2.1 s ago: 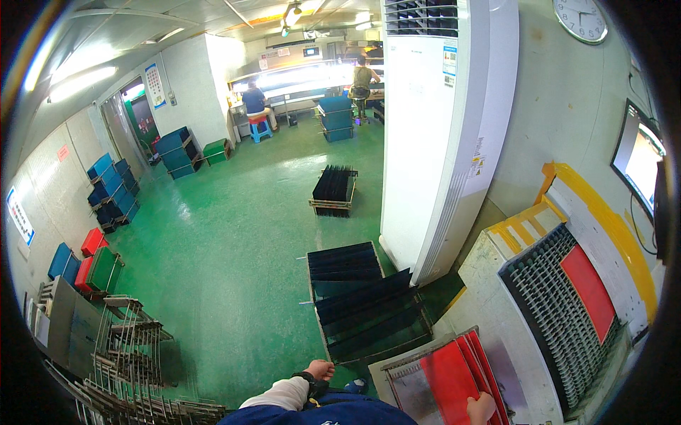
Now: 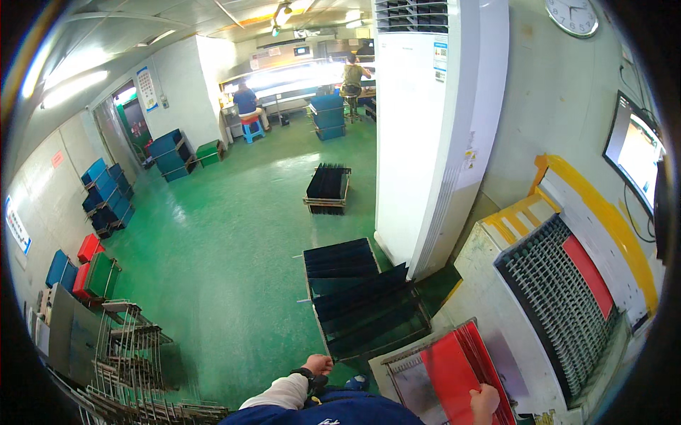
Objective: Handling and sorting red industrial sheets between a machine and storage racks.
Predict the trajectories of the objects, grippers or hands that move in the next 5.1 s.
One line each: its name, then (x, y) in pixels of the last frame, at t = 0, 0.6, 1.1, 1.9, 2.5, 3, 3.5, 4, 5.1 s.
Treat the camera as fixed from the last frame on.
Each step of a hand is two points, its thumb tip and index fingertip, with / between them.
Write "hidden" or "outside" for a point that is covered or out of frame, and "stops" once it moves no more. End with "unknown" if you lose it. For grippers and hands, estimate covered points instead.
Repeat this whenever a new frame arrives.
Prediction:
red sheet: (452, 377) (529, 327) (554, 318) (602, 301) (608, 300) (611, 287) stops
red sheet: (475, 361) (475, 361) (475, 361) (475, 361) (475, 361) (475, 361) (475, 361) (475, 361) (460, 379)
left hand: (331, 358)/(330, 360) (333, 354)/(332, 356) (325, 354)/(325, 356) (312, 353)/(314, 356) (312, 353)/(313, 356) (314, 355)/(315, 357) (316, 356)/(318, 357) (327, 351)/(329, 354) (325, 350)/(327, 353)
right hand: (472, 395)/(481, 390) (550, 383)/(548, 377) (557, 364)/(554, 357) (546, 344)/(541, 341) (551, 336)/(545, 332) (554, 334)/(547, 332) (521, 353)/(515, 352) (475, 388)/(480, 382) (470, 389)/(474, 390)

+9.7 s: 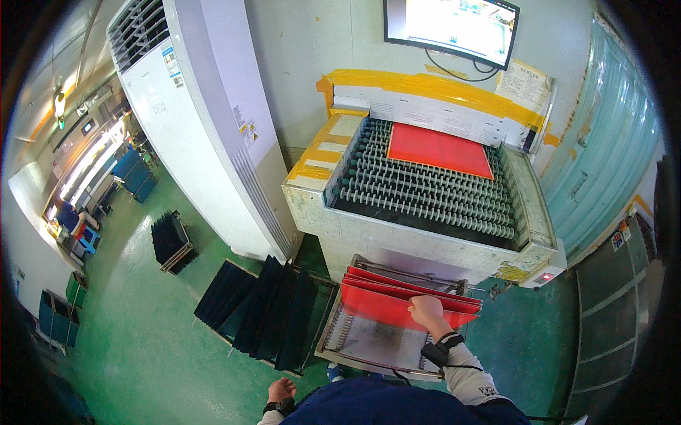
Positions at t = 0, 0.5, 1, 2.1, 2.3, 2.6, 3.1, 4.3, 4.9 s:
red sheet: (395, 308) (395, 308) (395, 309) (429, 217) (440, 224) (438, 217) (441, 201) (441, 194) (435, 189)
right hand: (411, 308)/(414, 307) (412, 307)/(414, 307) (410, 309)/(413, 308) (488, 260)/(484, 247) (469, 259)/(467, 248) (453, 257)/(447, 258) (441, 235)/(431, 245) (437, 232)/(428, 237) (409, 305)/(410, 301)

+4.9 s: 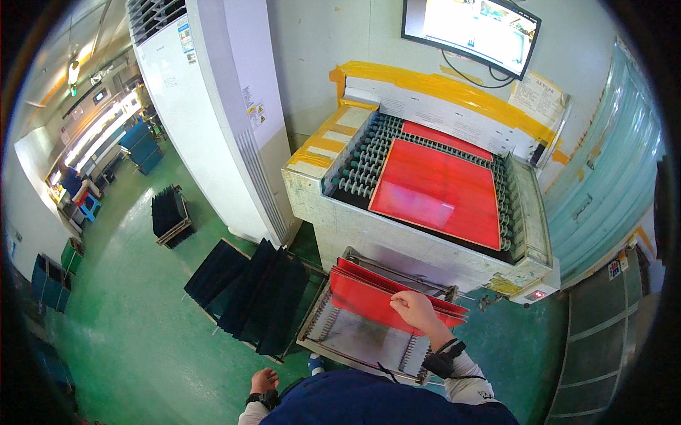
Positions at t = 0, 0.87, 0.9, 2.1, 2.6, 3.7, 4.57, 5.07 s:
left hand: (267, 370)/(269, 371) (269, 379)/(269, 378) (269, 378)/(269, 377) (284, 387)/(285, 389) (284, 379)/(285, 381) (264, 383)/(267, 383) (272, 394)/(274, 396) (276, 389)/(284, 388)
right hand: (394, 304)/(396, 299) (398, 308)/(400, 302) (399, 308)/(400, 302) (400, 306)/(405, 304) (399, 305)/(404, 299) (400, 304)/(407, 295) stops

